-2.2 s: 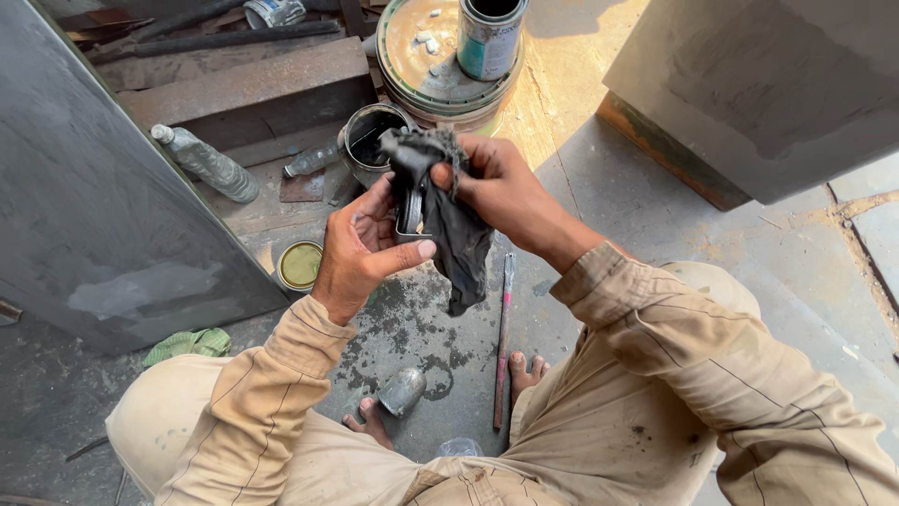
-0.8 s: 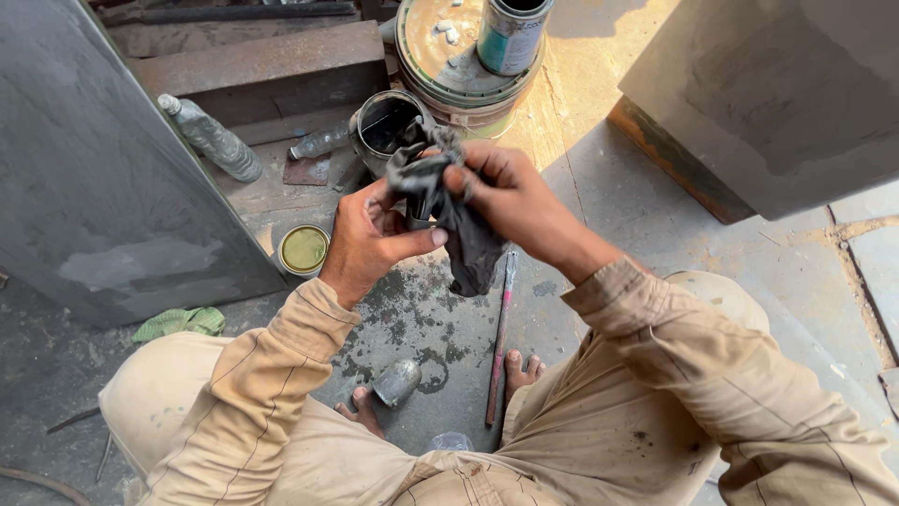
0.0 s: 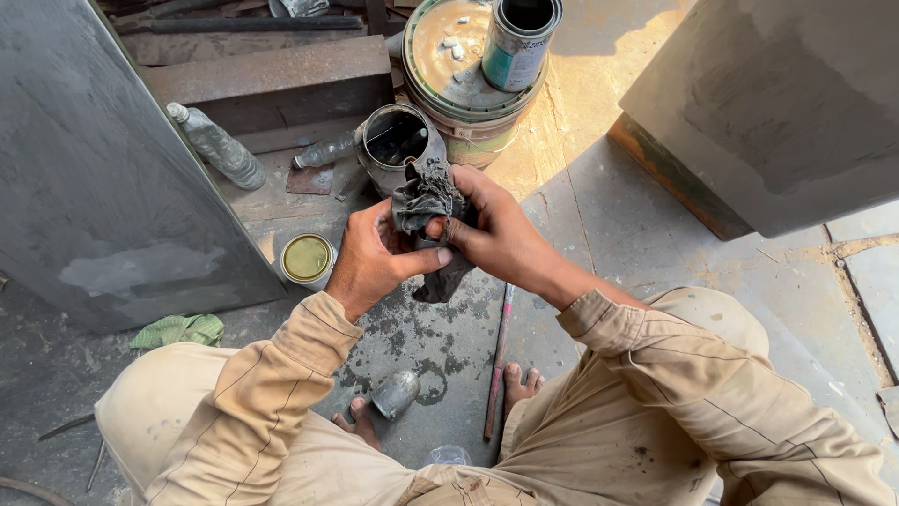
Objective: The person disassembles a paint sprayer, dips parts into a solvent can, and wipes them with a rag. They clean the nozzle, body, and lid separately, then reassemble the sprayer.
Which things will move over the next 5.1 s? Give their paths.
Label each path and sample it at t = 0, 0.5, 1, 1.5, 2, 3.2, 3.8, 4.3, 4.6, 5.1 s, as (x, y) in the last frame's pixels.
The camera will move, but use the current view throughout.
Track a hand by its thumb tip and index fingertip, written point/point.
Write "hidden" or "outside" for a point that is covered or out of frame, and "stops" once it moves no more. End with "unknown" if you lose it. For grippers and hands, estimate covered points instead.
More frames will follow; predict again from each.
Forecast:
dark stained rag: (428, 218) (441, 219) (459, 203) (462, 212) (465, 198) (484, 253) (480, 238) (464, 239) (473, 245) (458, 224)
round metal sprayer lid with bracket: (419, 233) (419, 238) (435, 222) (440, 222) (447, 224) (420, 215) (423, 218) (416, 210) (409, 198) (406, 197)
left hand: (445, 256)/(439, 214) (445, 258)/(439, 201) (449, 260)/(443, 194) (450, 263)/(439, 195) (453, 269)/(426, 181) (436, 255)/(414, 177) (441, 248)/(416, 173) (432, 238)/(410, 166) (419, 231)/(396, 158) (423, 232)/(399, 157)
right hand: (436, 225)/(428, 191) (439, 222)/(430, 198) (448, 197)/(435, 179) (443, 187)/(436, 172) (455, 178)/(449, 168) (457, 208)/(471, 204) (454, 209)/(455, 178) (452, 225)/(452, 203) (454, 206)/(453, 184) (465, 220)/(448, 203)

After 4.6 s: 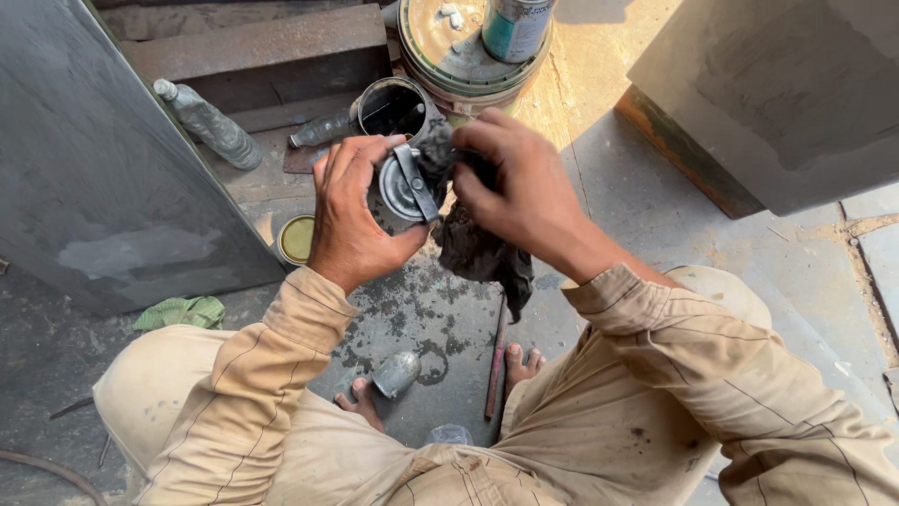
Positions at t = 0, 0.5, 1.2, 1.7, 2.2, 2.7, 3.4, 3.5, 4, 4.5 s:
dark stained rag: (475, 232) (459, 210) (474, 206) (452, 201) (458, 199) (460, 218) (446, 206) (451, 223) (468, 229) (462, 219)
round metal sprayer lid with bracket: (409, 184) (405, 182) (400, 177) (400, 175) (407, 177) (408, 179) (409, 175) (414, 180) (435, 168) (419, 171)
left hand: (420, 218)/(393, 142) (423, 219)/(397, 141) (421, 219)/(393, 139) (416, 215)/(389, 134) (420, 217)/(394, 135) (426, 222)/(403, 142) (425, 222)/(407, 142) (426, 220)/(406, 138) (427, 226)/(423, 144) (407, 185)/(410, 168)
right hand: (454, 192)/(453, 169) (467, 206)/(449, 188) (475, 203)/(434, 172) (473, 209)/(431, 179) (467, 201)/(438, 168) (458, 200)/(440, 181) (426, 222)/(428, 202) (430, 215)/(435, 199) (459, 164)/(466, 152) (452, 180)/(452, 166)

